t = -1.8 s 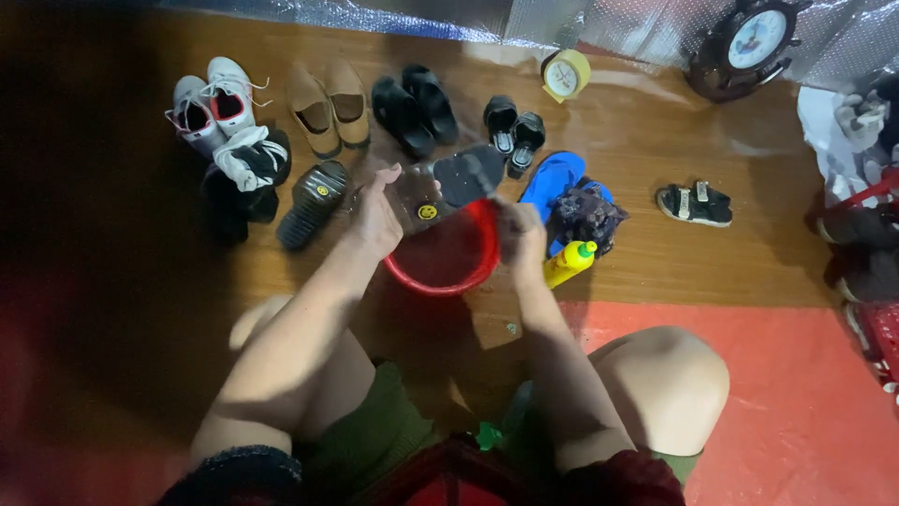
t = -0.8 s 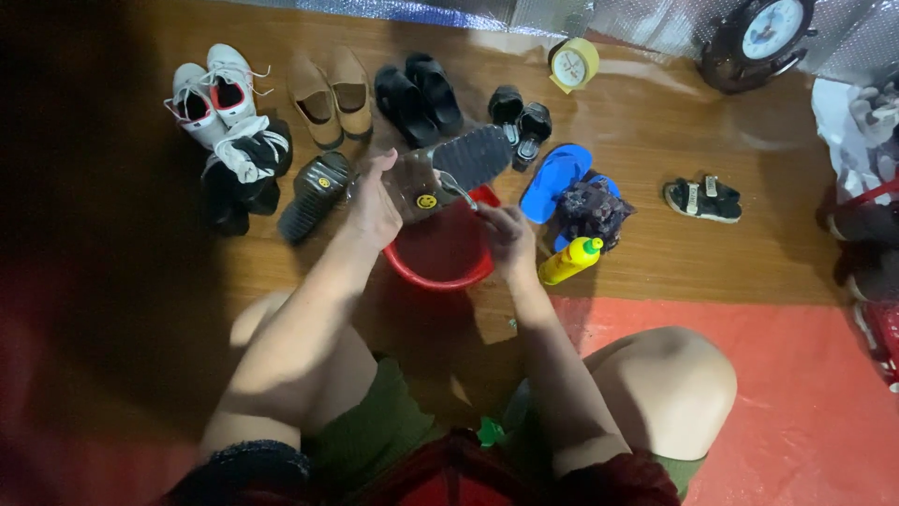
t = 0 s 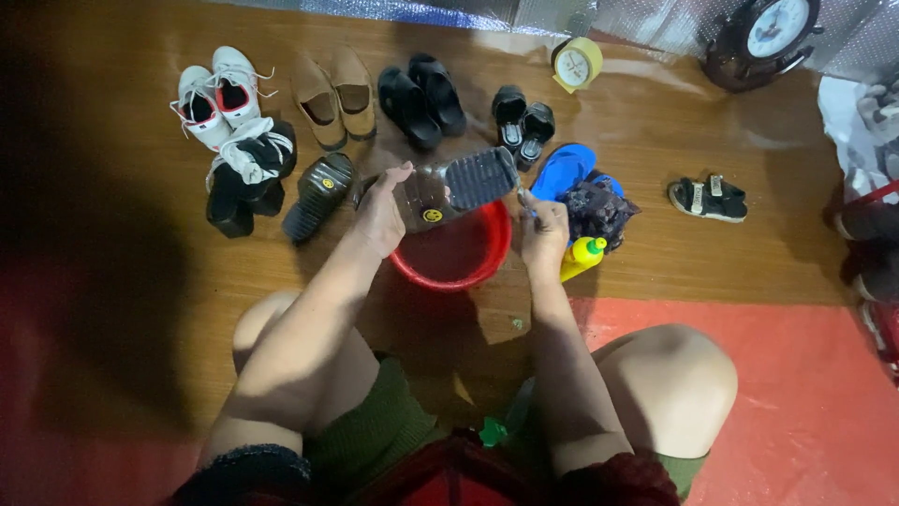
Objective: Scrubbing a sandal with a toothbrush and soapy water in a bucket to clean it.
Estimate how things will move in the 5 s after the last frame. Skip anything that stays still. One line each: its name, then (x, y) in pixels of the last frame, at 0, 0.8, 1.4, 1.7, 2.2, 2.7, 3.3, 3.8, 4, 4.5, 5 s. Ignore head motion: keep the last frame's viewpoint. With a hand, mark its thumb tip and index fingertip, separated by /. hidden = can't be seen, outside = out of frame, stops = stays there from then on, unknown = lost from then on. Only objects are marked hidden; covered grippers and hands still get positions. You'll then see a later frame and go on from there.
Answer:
toothbrush: (523, 194) (500, 186) (481, 195) (517, 190) (518, 193) (513, 194) (507, 188) (477, 197) (520, 192) (466, 207) (467, 203)
left hand: (411, 159)/(416, 157) (397, 155)/(404, 162) (405, 153)/(410, 161) (403, 151)/(408, 159) (416, 155)/(420, 155) (412, 152)/(418, 154) (414, 155)/(421, 159) (395, 155)/(405, 164) (393, 155)/(405, 164) (402, 159)/(413, 165) (406, 144)/(418, 153)
right hand: (528, 204)/(533, 205) (509, 214)/(504, 203) (499, 222)/(494, 211) (523, 217)/(520, 204) (520, 216)/(517, 214) (515, 217)/(512, 212) (515, 212)/(512, 204) (493, 224)/(490, 211) (524, 217)/(521, 203) (489, 219)/(490, 210) (487, 224)/(486, 211)

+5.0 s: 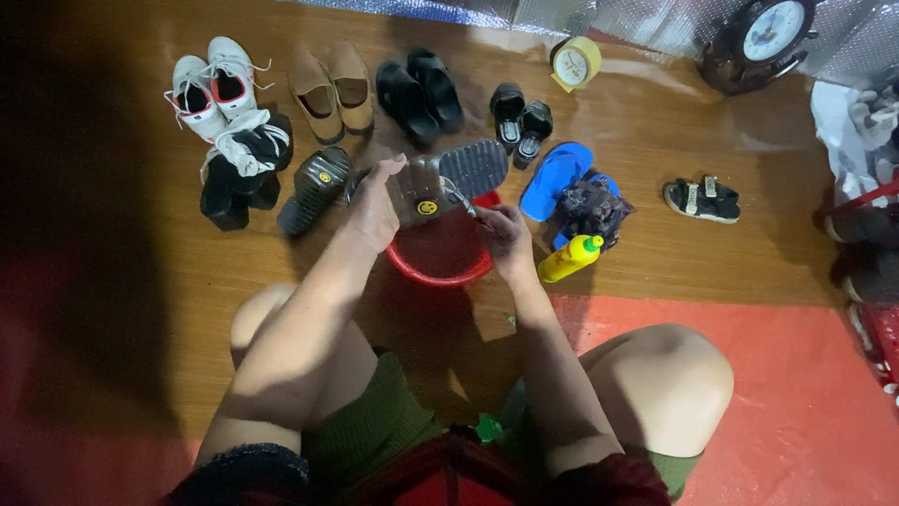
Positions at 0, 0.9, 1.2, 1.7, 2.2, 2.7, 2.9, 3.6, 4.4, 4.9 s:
dark slide sandal with smiley badge: (431, 183) (419, 180) (433, 174) (434, 180) (437, 170) (448, 164) (444, 162) (440, 162) (438, 157) (437, 167)
toothbrush: (465, 201) (452, 195) (503, 177) (482, 185) (473, 180) (526, 168) (486, 170) (513, 170) (496, 167) (462, 177)
left hand: (406, 140)/(416, 150) (450, 203)/(427, 217) (459, 197)/(436, 212) (456, 207)/(429, 215) (467, 200)/(445, 202) (475, 199)/(444, 201) (474, 194)/(453, 190) (458, 191)/(439, 194) (470, 179)/(453, 187) (382, 119)/(460, 141)
right hand: (485, 222)/(484, 210) (471, 226)/(465, 211) (510, 210)/(506, 194) (490, 214)/(487, 206) (485, 210)/(483, 195) (525, 208)/(525, 191) (497, 202)/(494, 186) (516, 207)/(514, 193) (502, 207)/(498, 188) (480, 213)/(475, 196)

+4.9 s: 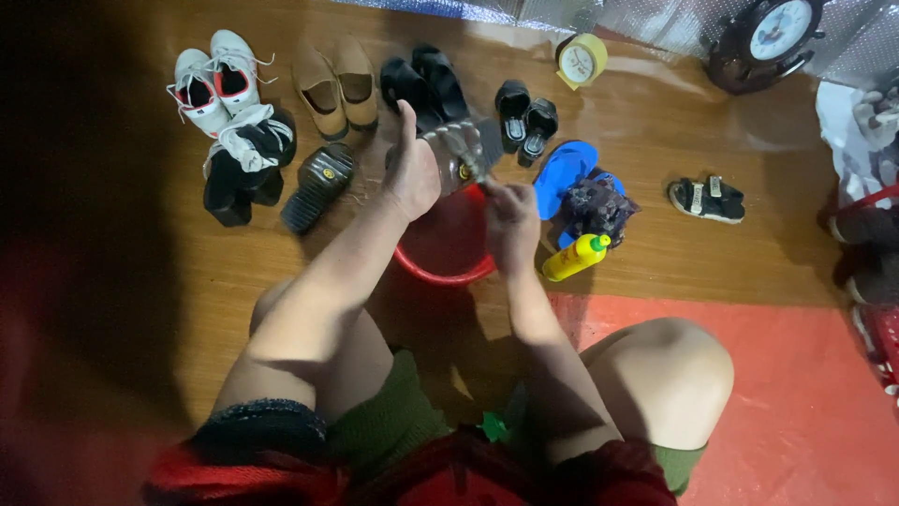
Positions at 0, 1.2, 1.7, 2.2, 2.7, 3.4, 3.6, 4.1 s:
dark slide sandal with smiley badge: (449, 152) (449, 150) (450, 151) (431, 133) (452, 149) (435, 124) stops
toothbrush: (472, 164) (476, 167) (487, 172) (451, 181) (482, 164) (461, 176) (483, 162) (453, 179)
left hand: (396, 103)/(472, 127) (393, 105)/(460, 124) (384, 100)/(462, 118) (346, 95)/(432, 108) (389, 101)/(468, 118) (328, 94)/(403, 101) (341, 88)/(403, 125) (335, 86)/(416, 99)
right hand: (489, 201)/(485, 184) (488, 205)/(484, 186) (495, 203)/(494, 187) (470, 220)/(466, 197) (495, 201)/(492, 183) (473, 217)/(470, 194) (486, 206)/(486, 188) (451, 216)/(455, 205)

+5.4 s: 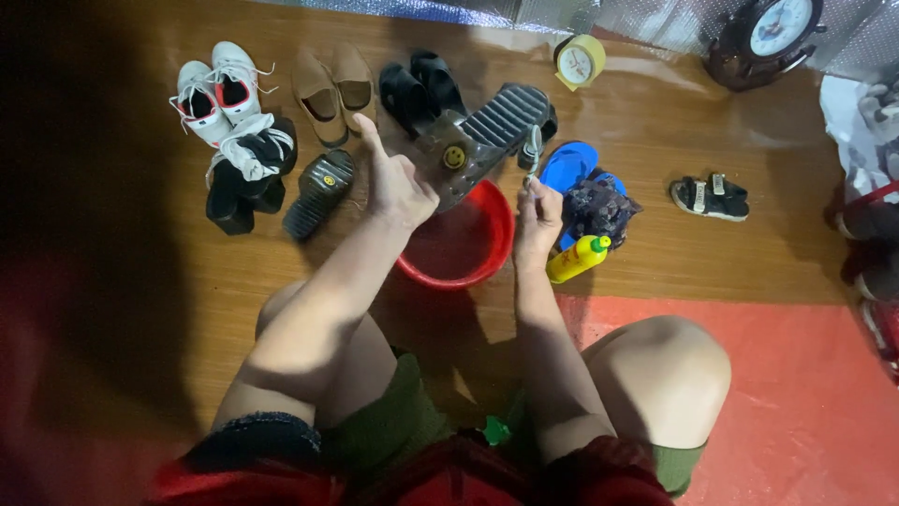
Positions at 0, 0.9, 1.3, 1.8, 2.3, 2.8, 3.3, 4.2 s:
dark slide sandal with smiley badge: (466, 146) (451, 145) (443, 132) (439, 140) (438, 139) (441, 147) (441, 168) (419, 130)
toothbrush: (534, 160) (489, 126) (450, 141) (493, 144) (532, 147) (480, 153) (455, 165) (539, 161)
left hand: (352, 95)/(431, 132) (469, 166)/(453, 182) (457, 159)/(442, 170) (463, 160)/(448, 173) (455, 161)/(444, 171) (465, 164)/(442, 180) (470, 200)/(445, 206) (425, 149)/(411, 163)
right hand: (526, 190)/(532, 177) (512, 164)/(506, 146) (476, 180)/(467, 156) (510, 178)/(505, 169) (539, 181)/(536, 167) (499, 185)/(495, 172) (479, 186)/(472, 171) (554, 185)/(552, 171)

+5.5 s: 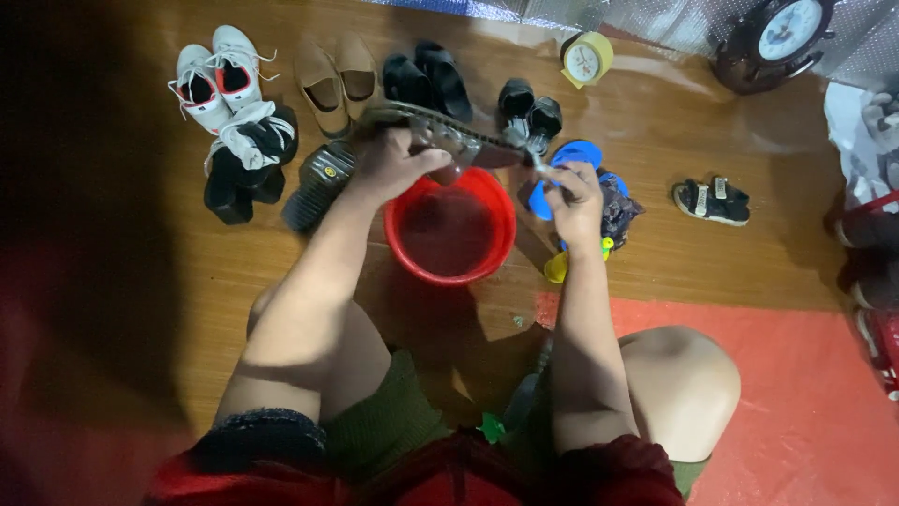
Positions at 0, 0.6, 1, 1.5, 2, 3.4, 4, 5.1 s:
toothbrush: (537, 162) (543, 158) (490, 162) (473, 160) (469, 163) (514, 152) (515, 152) (526, 157)
left hand: (450, 156)/(438, 157) (435, 102)/(421, 118) (436, 113)/(424, 121) (439, 109)/(421, 122) (427, 103)/(412, 115) (410, 104)/(430, 121) (412, 106)/(425, 122) (386, 94)/(400, 104)
right hand: (547, 183)/(542, 172) (540, 175)/(544, 158) (500, 178)/(499, 175) (493, 189)/(490, 179) (493, 191)/(494, 187) (525, 172)/(519, 177) (539, 176)/(539, 176) (537, 183)/(531, 178)

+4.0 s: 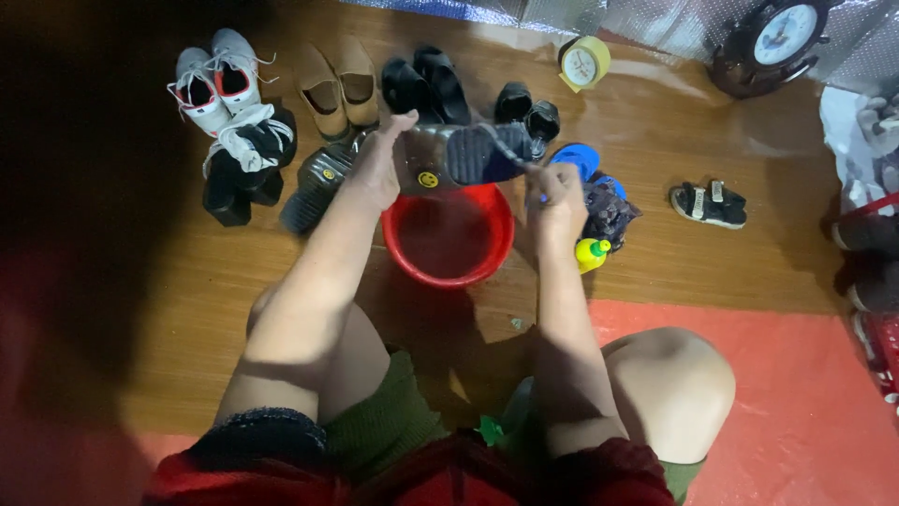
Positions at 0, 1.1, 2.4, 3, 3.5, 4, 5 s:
dark slide sandal with smiley badge: (444, 155) (430, 133) (453, 154) (430, 178) (417, 177) (410, 187) (428, 224)
toothbrush: (511, 155) (523, 159) (480, 174) (540, 166) (482, 174) (489, 181) (460, 207)
left hand: (409, 109)/(422, 125) (382, 97)/(396, 107) (407, 99)/(411, 107) (435, 149)/(426, 161) (460, 196)/(446, 204) (443, 198)/(435, 199) (442, 206)/(445, 218)
right hand: (536, 179)/(535, 178) (534, 186)/(528, 180) (507, 188)/(510, 181) (514, 197)/(519, 193) (463, 204)/(462, 190) (465, 196)/(467, 184) (458, 233)/(470, 173)

